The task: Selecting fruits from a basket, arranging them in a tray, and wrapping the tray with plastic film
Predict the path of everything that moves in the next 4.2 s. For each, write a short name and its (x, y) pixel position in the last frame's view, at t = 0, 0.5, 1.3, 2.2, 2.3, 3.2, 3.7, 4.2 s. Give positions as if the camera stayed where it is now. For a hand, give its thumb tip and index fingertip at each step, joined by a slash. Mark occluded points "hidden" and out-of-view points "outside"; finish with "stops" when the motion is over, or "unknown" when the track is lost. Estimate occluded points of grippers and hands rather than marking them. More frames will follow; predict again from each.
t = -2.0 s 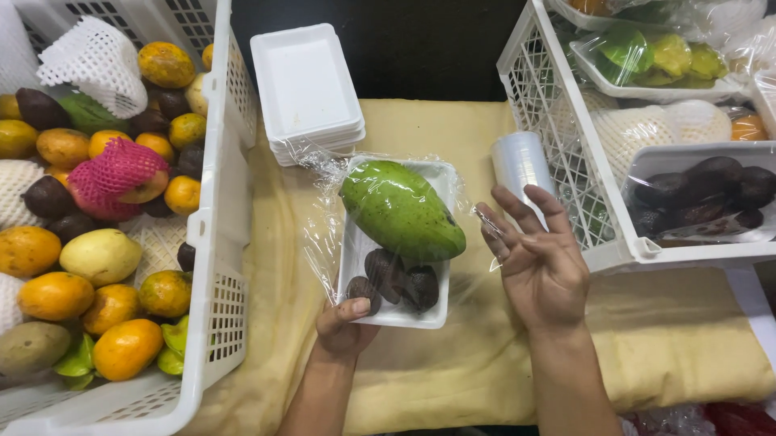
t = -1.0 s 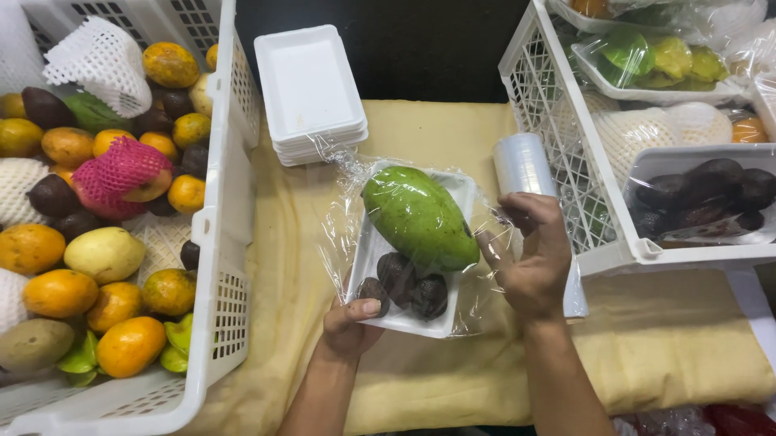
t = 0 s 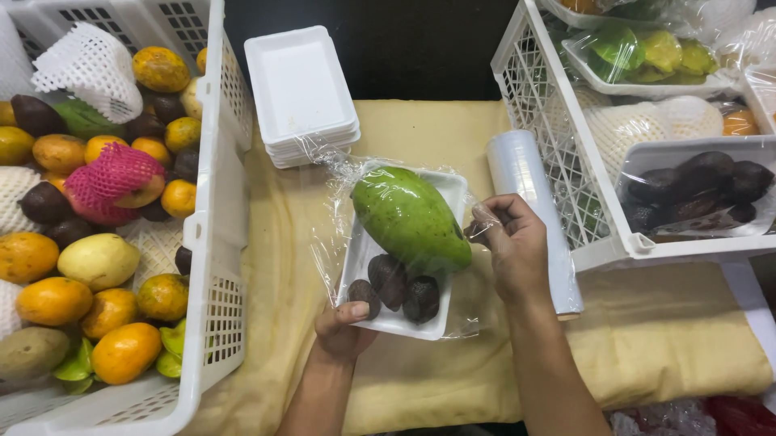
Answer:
left hand: (371, 311)/(379, 286) (366, 310)/(382, 308) (375, 314)/(382, 245) (370, 314)/(375, 255) (374, 317)/(378, 261) (372, 315)/(384, 258) (369, 313)/(383, 264) (375, 314)/(388, 255)
right hand: (476, 209)/(483, 203) (486, 204)/(490, 198) (485, 192)/(487, 191) (510, 213)/(477, 204) (508, 205)/(487, 190) (486, 211)/(508, 188) (490, 215)/(489, 193) (510, 216)/(513, 196)

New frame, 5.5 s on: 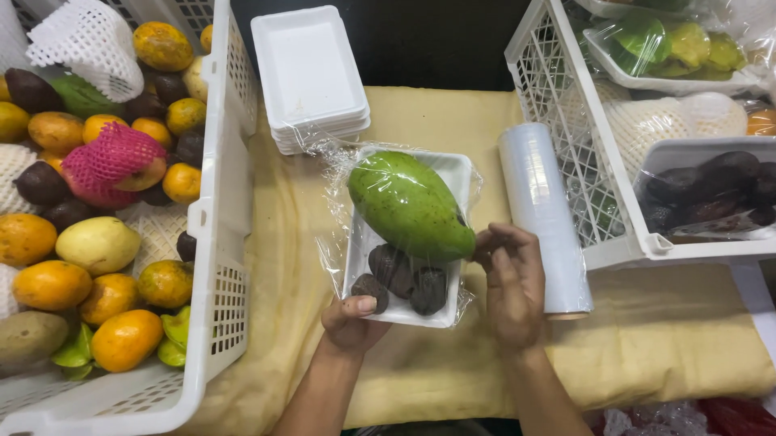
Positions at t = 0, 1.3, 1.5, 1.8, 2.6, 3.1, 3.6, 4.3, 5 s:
white foam tray with green mango and dark fruits: (407, 237) (427, 243) (430, 245) (432, 255) (407, 225) (375, 203) (381, 217) stops
sheet of clear plastic film: (398, 228) (409, 230) (410, 232) (415, 239) (422, 212) (413, 204) (413, 219) (401, 215) (405, 217)
left hand: (379, 309)/(395, 254) (406, 312)/(399, 231) (410, 314)/(399, 227) (385, 311)/(408, 259) (422, 303)/(403, 233) (363, 238)/(374, 203) (360, 229)/(370, 208) (361, 232)/(374, 208) (373, 232)/(380, 209)
right hand: (499, 260)/(493, 230) (499, 218)/(486, 186) (502, 213)/(474, 189) (504, 227)/(477, 214) (453, 293)/(461, 244) (532, 264)/(536, 218) (475, 223)/(485, 205) (455, 254)/(450, 245) (472, 258)/(476, 242)

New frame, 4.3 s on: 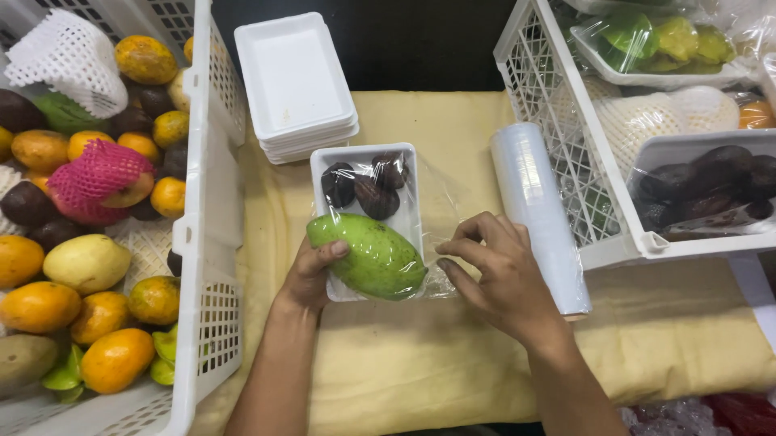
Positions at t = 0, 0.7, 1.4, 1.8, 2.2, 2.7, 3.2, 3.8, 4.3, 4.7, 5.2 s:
white foam tray with green mango and dark fruits: (367, 223) (372, 224) (373, 226) (374, 225) (379, 227) (384, 233) (385, 236) (383, 241) (371, 233) (358, 223) (353, 220)
sheet of clear plastic film: (390, 224) (394, 227) (395, 229) (397, 228) (413, 227) (421, 233) (420, 239) (419, 246) (410, 234) (396, 221) (388, 219)
left hand: (350, 243)/(363, 218) (362, 243)/(369, 219) (368, 250)/(372, 224) (368, 250)/(375, 224) (375, 256)/(380, 231) (380, 259)/(389, 234) (378, 264)/(386, 234) (372, 268)/(386, 239) (351, 253)/(369, 225) (337, 243)/(351, 221) (346, 238)/(348, 216)
right hand: (446, 262)/(441, 253) (463, 265)/(467, 250) (474, 261)/(469, 222) (473, 251)/(486, 188) (493, 244)/(504, 187) (527, 239)/(541, 173) (509, 255)/(548, 183) (522, 265)/(519, 199) (552, 269)/(538, 215) (458, 280)/(481, 221) (471, 276)/(479, 235)

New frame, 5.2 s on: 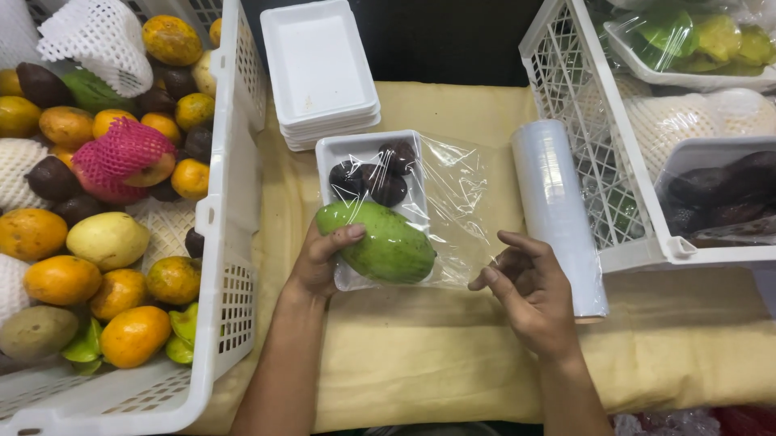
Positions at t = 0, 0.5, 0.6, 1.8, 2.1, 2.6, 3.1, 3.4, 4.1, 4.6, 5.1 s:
white foam tray with green mango and dark fruits: (375, 211) (379, 216) (381, 218) (393, 229) (402, 238) (384, 223) (375, 210) (372, 212) (361, 208) (367, 207) (418, 232)
sheet of clear plastic film: (410, 212) (412, 219) (413, 220) (406, 238) (412, 247) (396, 229) (382, 216) (379, 217) (361, 208) (367, 207) (418, 232)
left hand: (367, 228)/(369, 207) (378, 237)/(379, 213) (382, 239)/(381, 215) (364, 247)/(379, 230) (372, 256)/(391, 237) (357, 239)/(376, 218) (324, 207)/(355, 197) (325, 205)/(354, 196) (324, 218)/(352, 198) (354, 238)/(372, 214) (317, 191)/(398, 190)
right hand: (491, 273)/(503, 233) (488, 236)/(507, 204) (489, 231)/(507, 201) (455, 180)/(445, 192) (417, 220)/(410, 197) (463, 217)/(462, 179) (466, 264)/(448, 259) (443, 273)/(424, 258) (456, 254)/(460, 212) (456, 235)/(414, 218) (507, 219)/(480, 211)

